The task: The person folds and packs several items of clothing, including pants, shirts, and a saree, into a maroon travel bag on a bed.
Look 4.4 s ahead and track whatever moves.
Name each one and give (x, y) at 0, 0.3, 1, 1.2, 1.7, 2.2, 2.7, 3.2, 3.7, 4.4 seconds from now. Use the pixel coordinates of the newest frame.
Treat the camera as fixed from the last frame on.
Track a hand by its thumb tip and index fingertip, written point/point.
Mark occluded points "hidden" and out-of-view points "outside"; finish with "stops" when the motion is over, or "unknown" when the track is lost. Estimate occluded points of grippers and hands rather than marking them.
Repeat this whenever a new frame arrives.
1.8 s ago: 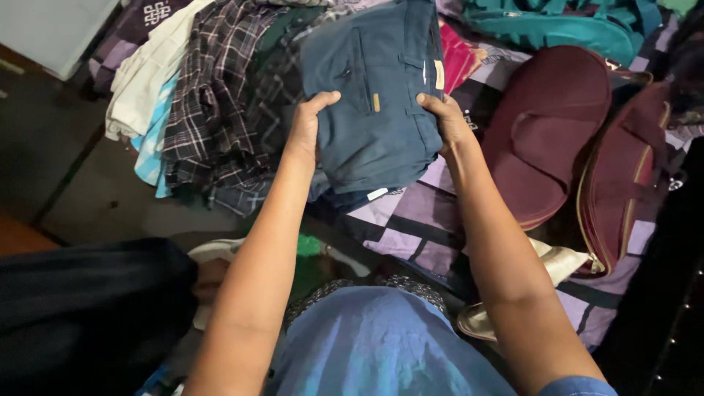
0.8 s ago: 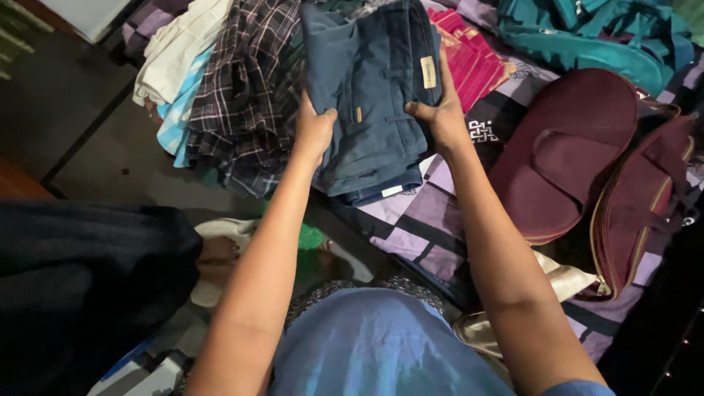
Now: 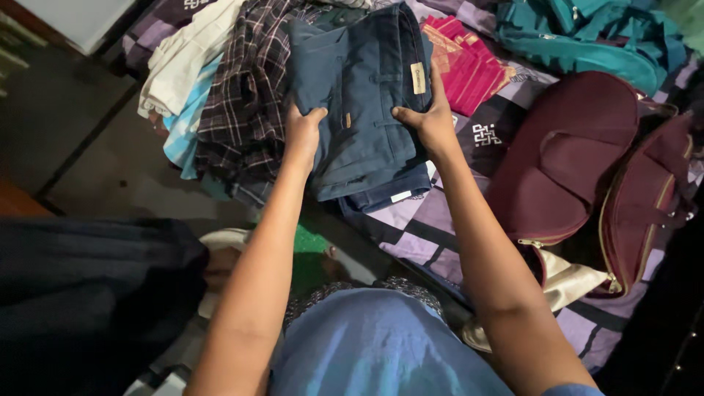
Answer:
left hand: (324, 109)/(308, 84) (323, 109)/(312, 81) (330, 117)/(317, 81) (331, 117)/(315, 79) (329, 112)/(328, 79) stops
right hand: (395, 115)/(429, 61) (394, 118)/(432, 66) (390, 128)/(434, 82) (388, 131)/(438, 89) (391, 132)/(447, 101) stops

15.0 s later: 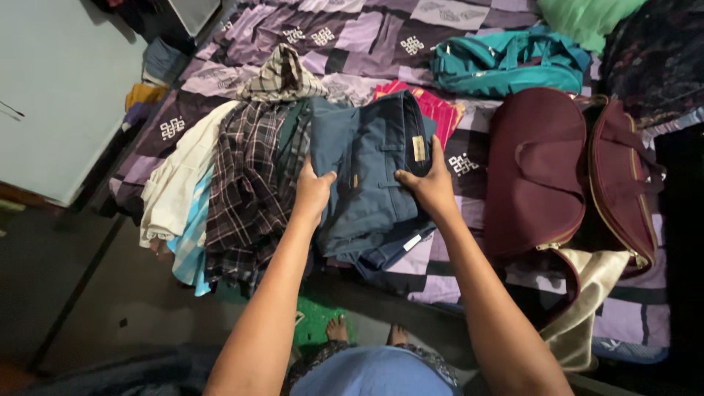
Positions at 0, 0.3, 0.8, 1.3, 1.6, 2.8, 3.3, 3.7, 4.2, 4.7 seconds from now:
folded slate-blue trousers: (366, 172) (367, 170) (367, 168) (369, 171) (369, 171) (369, 171) (368, 169) (370, 169) (370, 168) (381, 157)
left hand: (333, 174)/(324, 147) (333, 173)/(324, 144) (334, 172)/(323, 142) (335, 172)/(327, 146) (335, 172)/(328, 145) (336, 176)/(325, 145) (336, 174)/(323, 143) (337, 173)/(324, 141) (337, 173)/(326, 142) (345, 160)/(333, 135)
right hand: (396, 173)/(437, 133) (395, 174)/(436, 135) (397, 174)/(436, 135) (398, 174)/(436, 136) (399, 174)/(436, 137) (398, 176)/(436, 138) (397, 175)/(436, 137) (398, 175)/(436, 136) (398, 175)/(437, 137) (407, 164)/(447, 128)

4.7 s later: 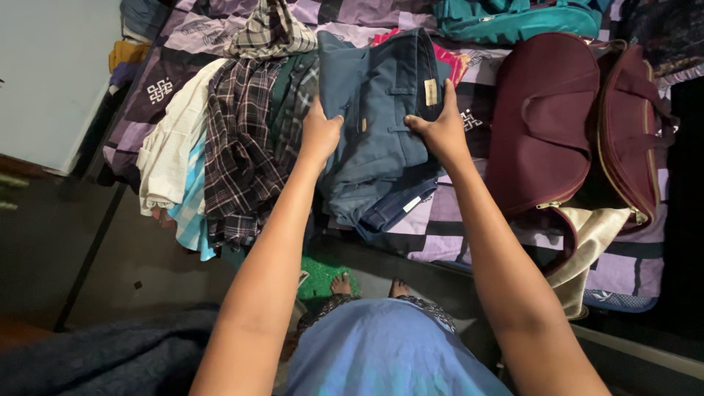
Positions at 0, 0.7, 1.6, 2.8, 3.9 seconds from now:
folded slate-blue trousers: (377, 113) (386, 118) (384, 123) (401, 136) (431, 166)
left hand: (339, 118)/(326, 91) (347, 122)/(332, 87) (347, 126)/(331, 92) (364, 142)/(346, 108) (390, 168)/(371, 133)
right hand: (405, 120)/(451, 78) (414, 126)/(457, 85) (412, 131)/(453, 90) (431, 142)/(471, 100) (461, 177)/(506, 138)

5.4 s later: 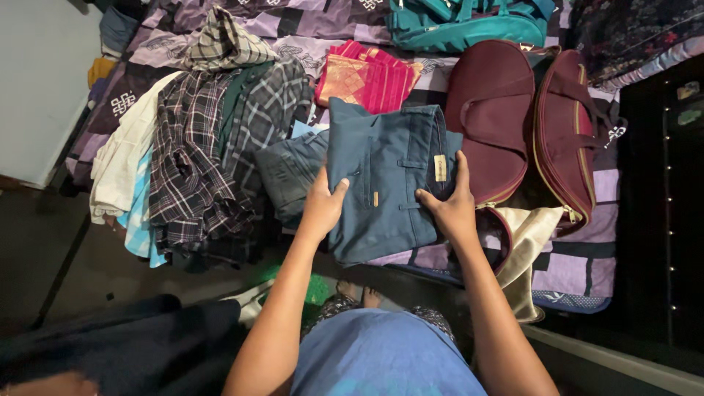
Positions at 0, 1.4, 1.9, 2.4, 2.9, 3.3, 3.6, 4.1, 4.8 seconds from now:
folded slate-blue trousers: (388, 183) (452, 159) (490, 149) (509, 137) (517, 118) (517, 100) (519, 92) (520, 77) (508, 89)
left hand: (347, 181)/(334, 155) (411, 148)/(407, 112) (450, 141)/(442, 109) (470, 130)/(468, 94) (479, 123)/(473, 79) (481, 104)/(479, 63) (485, 94)/(485, 53) (488, 82)/(490, 44) (501, 100)/(494, 69)
right hand: (418, 193)/(463, 150) (478, 175)/(535, 145) (516, 164)/(569, 131) (531, 152)/(578, 120) (537, 131)/(583, 99) (534, 116)/(579, 87) (535, 108)/(577, 81) (531, 95)/(573, 66) (506, 114)/(543, 85)

